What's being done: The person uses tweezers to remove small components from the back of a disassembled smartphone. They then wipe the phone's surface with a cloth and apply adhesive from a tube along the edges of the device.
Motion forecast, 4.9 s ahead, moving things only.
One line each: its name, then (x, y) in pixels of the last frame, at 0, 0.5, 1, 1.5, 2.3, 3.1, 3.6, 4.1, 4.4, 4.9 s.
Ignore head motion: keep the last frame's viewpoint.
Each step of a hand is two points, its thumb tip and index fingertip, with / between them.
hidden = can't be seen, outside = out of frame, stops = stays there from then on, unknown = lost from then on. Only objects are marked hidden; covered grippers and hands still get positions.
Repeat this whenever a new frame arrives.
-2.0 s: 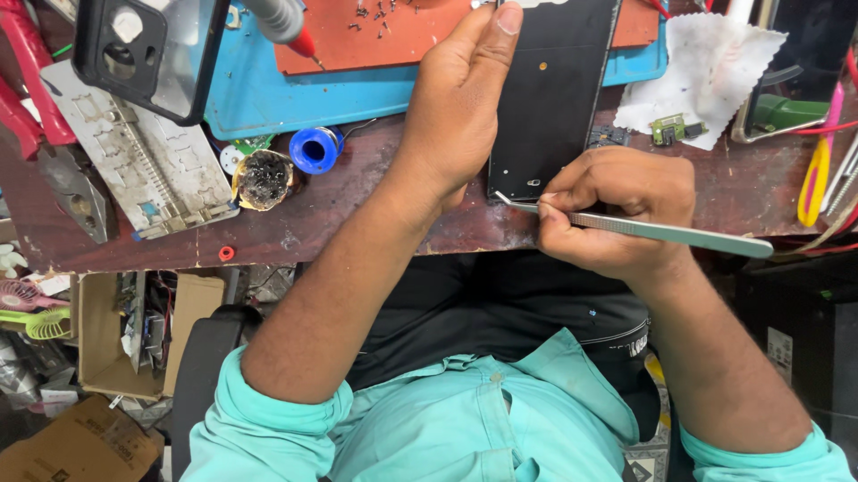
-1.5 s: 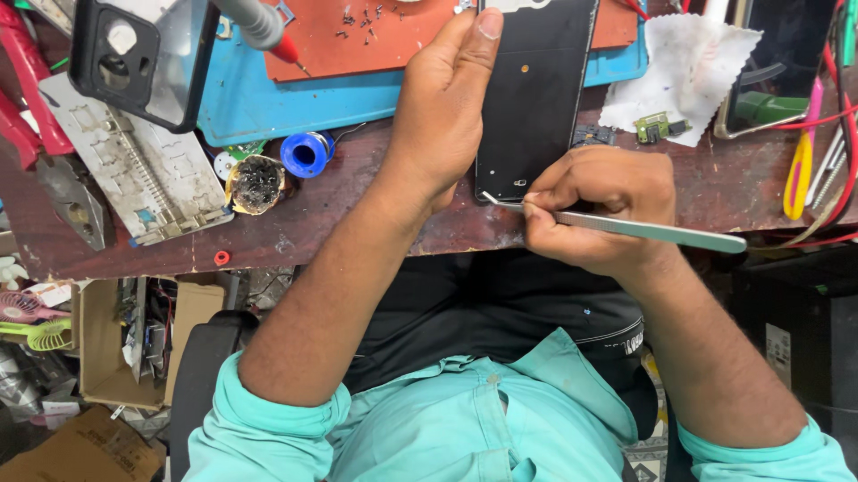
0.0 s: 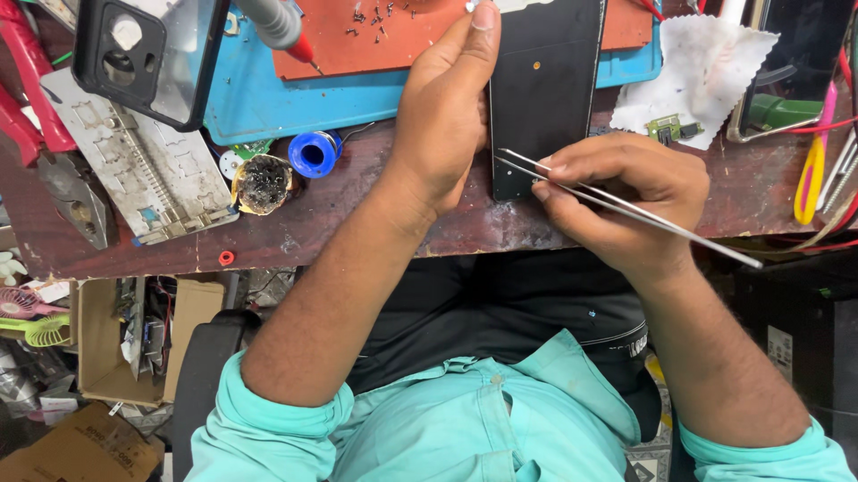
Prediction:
curved metal tweezers: (627, 209) (629, 222) (630, 222) (628, 221) (622, 229) (629, 230) (648, 221) (666, 222) (665, 221) (676, 226)
left hand: (481, 13)/(527, 36) (480, 14)/(531, 31) (482, 13)/(534, 24) (481, 12)/(517, 47) (484, 15)/(525, 42) (488, 16)/(526, 51) (534, 39)/(546, 31) (537, 50)/(547, 24) stops
right hand: (542, 184)/(559, 167) (544, 189)/(559, 183) (540, 189)/(556, 187) (539, 194)/(553, 189) (535, 202)/(555, 203) (538, 205)/(560, 208) (555, 215)/(576, 206) (562, 208)/(590, 210) (562, 208)/(590, 209) (567, 209)/(600, 208)

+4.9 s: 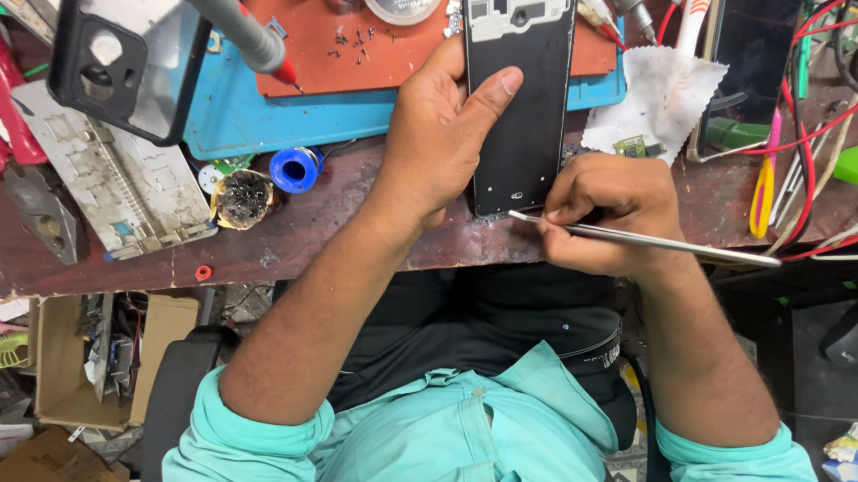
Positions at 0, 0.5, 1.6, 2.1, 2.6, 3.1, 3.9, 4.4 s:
black smartphone frame: (517, 100) (518, 99) (521, 97) (519, 93) (523, 95) (524, 97) (520, 109) (513, 120)
curved metal tweezers: (643, 240) (645, 234) (633, 232) (604, 225) (594, 214) (538, 252) (618, 179) (590, 116)
left hand: (515, 74)/(523, 47) (511, 79)/(517, 49) (516, 73)/(523, 47) (517, 72)/(524, 41) (466, 48)/(515, 50) (473, 62)/(509, 54) (476, 61)/(513, 61) (483, 78)/(516, 48)
right hand: (543, 224)/(573, 222) (540, 224)/(568, 221) (534, 223)/(556, 221) (520, 222)/(530, 207) (511, 194)/(528, 186) (490, 202)/(507, 208) (556, 123)/(569, 122) (534, 56)/(546, 52)

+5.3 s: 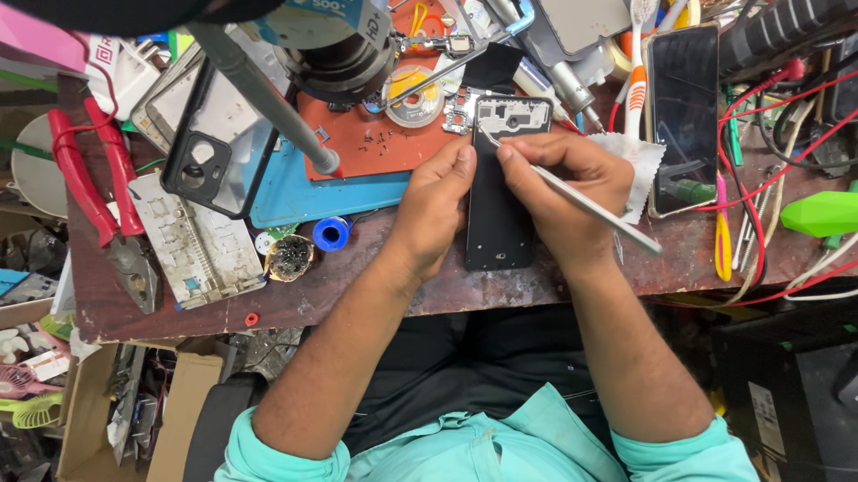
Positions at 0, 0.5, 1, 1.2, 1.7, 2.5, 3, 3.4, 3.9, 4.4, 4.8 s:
black smartphone frame: (505, 183) (505, 183) (508, 181) (509, 182) (511, 182) (508, 186) (500, 206) stops
curved metal tweezers: (568, 191) (554, 224) (564, 228) (566, 227) (567, 226) (610, 214) (594, 195) (589, 193) (605, 201) (593, 203) (626, 217)
left hand: (467, 148)/(503, 139) (458, 142)/(489, 156) (460, 142)/(496, 142) (461, 143)/(500, 143) (463, 145)/(500, 137) (465, 132)/(501, 146) (500, 177)/(505, 154) stops
right hand: (509, 154)/(517, 151) (498, 184)/(505, 182) (504, 190)/(512, 191) (510, 184)/(520, 187) (510, 188)/(518, 192) (537, 187)/(548, 184) (543, 162)/(554, 150) (538, 159)/(550, 145) (554, 154)/(564, 151) (537, 157)/(550, 153) (579, 164)/(593, 176)

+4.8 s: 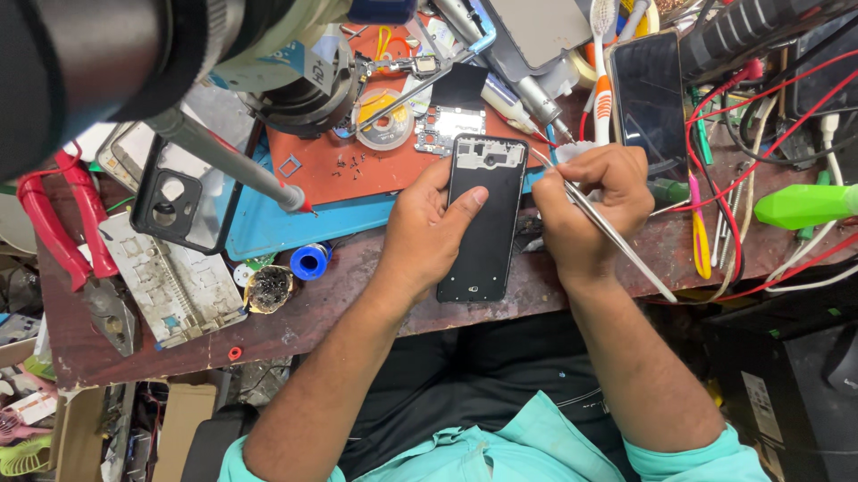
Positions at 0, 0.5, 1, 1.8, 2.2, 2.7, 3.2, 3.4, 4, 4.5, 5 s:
black smartphone frame: (481, 218) (487, 217) (478, 220) (468, 217) (453, 213) (435, 215) (459, 214) (464, 221) (472, 235) (491, 254) (449, 206)
curved metal tweezers: (603, 225) (607, 208) (606, 212) (647, 216) (578, 245) stops
white and orange toothbrush: (602, 82) (602, 82) (602, 82) (602, 82) (602, 82) (607, 54) (658, 107) (599, 187) (588, 199) (599, 236) (625, 326)
left hand: (481, 194)/(483, 160) (493, 192)/(449, 124) (494, 207)/(488, 165) (445, 225)/(406, 202) (451, 213)/(440, 196) (421, 204)/(448, 157) (411, 175)/(494, 178) (415, 186)/(493, 188) (420, 224)/(484, 194) (450, 238)/(472, 238) (376, 199)/(470, 151)
right hand: (555, 172)/(570, 183) (545, 178)/(556, 164) (542, 184)/(535, 183) (589, 222)/(620, 222) (541, 209)/(560, 181) outside (613, 94)/(615, 69) (524, 160)/(519, 130) (526, 179)/(544, 150) (539, 198)/(558, 176) (572, 311)/(561, 292)

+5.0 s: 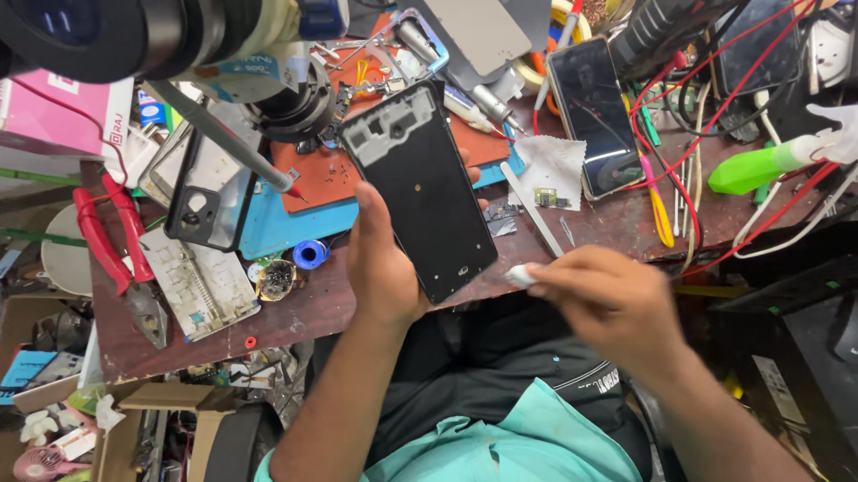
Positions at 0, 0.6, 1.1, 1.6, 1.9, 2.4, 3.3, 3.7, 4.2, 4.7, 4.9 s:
black smartphone frame: (420, 191) (440, 206) (434, 210) (450, 226) (471, 225) (480, 248) (480, 246) (428, 216) (415, 219) (471, 242) (410, 214)
white and orange toothbrush: (590, 288) (601, 280) (535, 325) (600, 286) (493, 274) (492, 296) (484, 299) (542, 374) (517, 363) (485, 294) (491, 350)
left hand: (355, 187)/(437, 149) (365, 195)/(476, 169) (354, 223)/(464, 174) (388, 234)/(477, 186) (401, 240)/(490, 201) (412, 244)/(500, 208) (420, 242)/(484, 211) (347, 216)/(448, 183) (321, 223)/(427, 179) (394, 236)/(473, 200) (323, 219)/(434, 178)
right hand: (549, 286)/(535, 267) (550, 279)/(540, 268) (497, 330)/(498, 325) (551, 289)/(570, 254) (465, 272)/(470, 247) (458, 261)/(467, 238) (465, 266)/(471, 239) (492, 356)/(490, 337) (450, 335)/(449, 329) (450, 269)/(466, 253) (456, 337)/(450, 324)

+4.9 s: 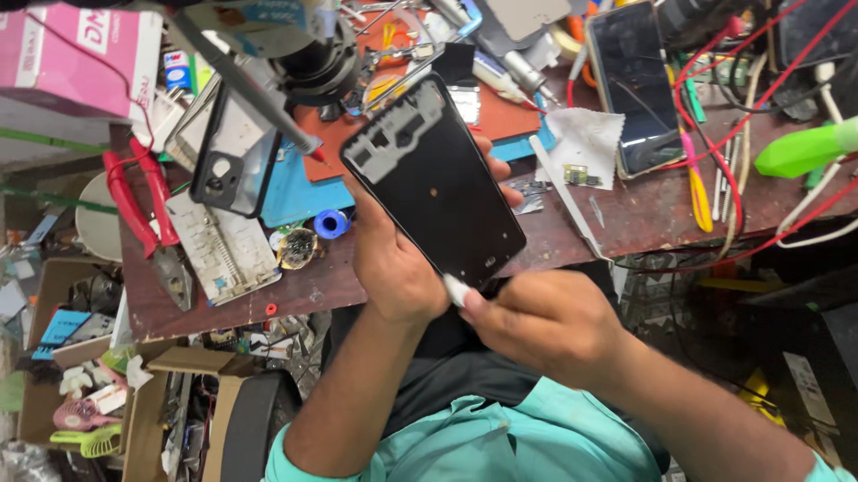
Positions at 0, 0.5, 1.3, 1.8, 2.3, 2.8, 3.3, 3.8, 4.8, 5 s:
black smartphone frame: (433, 185) (417, 196) (437, 220) (512, 250) (535, 272) (504, 269) (553, 315) (514, 268) (448, 227) (406, 222)
white and orange toothbrush: (509, 328) (532, 349) (644, 283) (598, 282) (597, 254) (669, 216) (740, 247) (569, 339) (511, 338) (537, 395)
left hand: (344, 186)/(458, 149) (312, 207)/(431, 149) (331, 217)/(466, 167) (447, 242)/(514, 215) (473, 259)/(556, 227) (429, 246)/(540, 229) (469, 244)/(603, 261) (436, 274)/(544, 244) (353, 218)/(476, 184) (295, 215)/(415, 168)
right hand: (474, 313)/(469, 300) (489, 352)/(494, 333) (586, 254)/(602, 252) (568, 236)/(580, 222) (576, 200)/(593, 217) (669, 135)/(686, 143) (752, 203)/(794, 182) (530, 340)/(531, 311) (486, 342)/(468, 315) (529, 412)/(489, 388)

